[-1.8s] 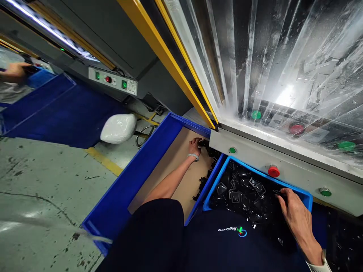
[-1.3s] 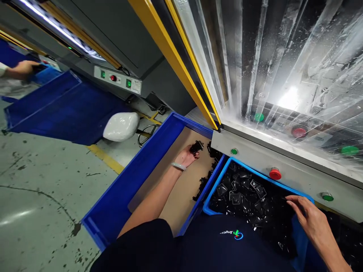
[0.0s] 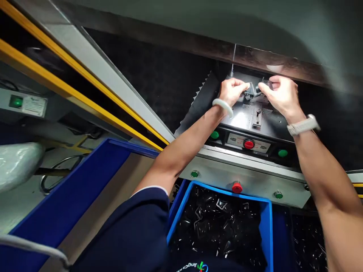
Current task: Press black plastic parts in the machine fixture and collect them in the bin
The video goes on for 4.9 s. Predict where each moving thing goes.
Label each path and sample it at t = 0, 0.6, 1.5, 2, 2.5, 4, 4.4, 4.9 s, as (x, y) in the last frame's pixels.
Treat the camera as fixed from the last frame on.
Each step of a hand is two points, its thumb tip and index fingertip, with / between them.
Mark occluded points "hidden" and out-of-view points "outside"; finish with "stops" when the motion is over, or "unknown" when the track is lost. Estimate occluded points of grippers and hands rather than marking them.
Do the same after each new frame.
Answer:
black plastic part: (250, 90) (259, 91) (259, 91) (259, 91) (259, 91) hidden hidden hidden
black plastic part: hidden hidden (164, 175) (165, 182) (216, 196) (258, 90) stops
left hand: (249, 85)/(247, 87) (247, 105)/(246, 98) (163, 177)/(164, 173) (164, 189)/(162, 180) (214, 200)/(219, 189) (249, 108)/(248, 103) (203, 175)/(206, 167) (196, 173)/(206, 166)

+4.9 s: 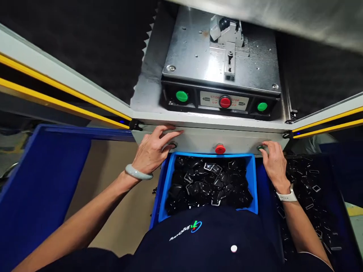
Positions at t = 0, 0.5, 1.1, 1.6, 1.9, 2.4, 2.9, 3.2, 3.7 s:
black plastic part: hidden hidden hidden hidden hidden hidden (139, 154) (144, 149) (132, 151)
left hand: (174, 143)/(183, 133) (273, 184)/(280, 181) (267, 184)/(276, 183) (264, 179)/(273, 177) (265, 180)/(273, 178) (221, 156)/(226, 154) (142, 156)/(145, 151) (150, 153)/(152, 146) (121, 153)/(129, 147)
right hand: (264, 150)/(262, 146) (285, 179)/(289, 170) (318, 216)/(324, 209) (288, 198)/(286, 193) (316, 235)/(312, 234) (271, 190)/(266, 183) (241, 179)/(241, 179) (235, 183)/(240, 181) (213, 163)/(215, 160)

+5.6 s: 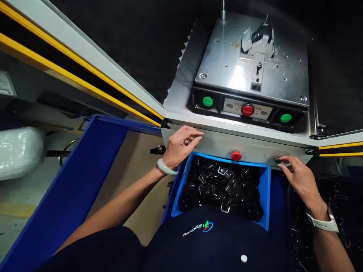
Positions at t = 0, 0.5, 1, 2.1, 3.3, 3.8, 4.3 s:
black plastic part: (260, 34) (260, 34) (260, 34) (260, 34) (260, 34) (268, 30) hidden
black plastic part: (157, 150) (157, 150) (156, 152) (226, 143) (232, 116) (245, 30) (261, 32)
left hand: (200, 135)/(202, 132) (178, 141)/(177, 134) (156, 153)/(153, 149) (231, 144)/(234, 139) (227, 114)/(224, 113) (244, 20)/(241, 25) (248, 57)/(247, 43)
right hand: (279, 163)/(278, 160) (270, 168)/(269, 163) (253, 176)/(247, 173) (234, 144)/(234, 144) (243, 108)/(242, 110) (264, 25)/(270, 27) (295, 187)/(293, 173)

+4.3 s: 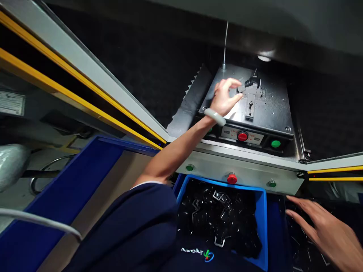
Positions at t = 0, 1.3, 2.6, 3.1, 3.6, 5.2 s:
black plastic part: (252, 82) (252, 82) (252, 82) (254, 79) (293, 183) hidden
black plastic part: hidden (157, 208) (216, 160) (218, 100) (253, 77) hidden
left hand: (242, 97)/(241, 88) (169, 207)/(161, 207) (229, 164)/(228, 155) (233, 101)/(230, 99) (258, 72)/(255, 70) unknown
right hand: (290, 212)/(287, 197) (230, 212)/(232, 204) (233, 162)/(231, 164) (247, 72)/(264, 79) (292, 192)/(294, 173) (230, 210)/(226, 205)

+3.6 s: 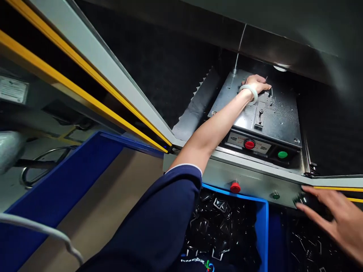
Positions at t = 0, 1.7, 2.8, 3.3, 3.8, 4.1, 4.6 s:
black plastic part: (265, 88) hidden (260, 96) (267, 86) hidden hidden hidden
black plastic part: hidden hidden (235, 174) (248, 94) (263, 88) (266, 92) (265, 93)
right hand: (301, 210)/(302, 189) (232, 223)/(227, 216) (243, 175)/(245, 172) (262, 79)/(278, 87) (300, 233)/(301, 210) (273, 199)/(272, 192) (278, 195)/(276, 191)

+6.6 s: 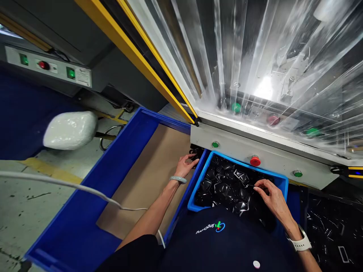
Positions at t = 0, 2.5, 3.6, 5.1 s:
black plastic part: (193, 156) (297, 51) stops
left hand: (200, 158)/(196, 156) (223, 135)/(223, 132) unknown
right hand: (255, 186)/(255, 187) (300, 173)/(300, 172) (242, 183)/(245, 177) (276, 139)/(275, 137)

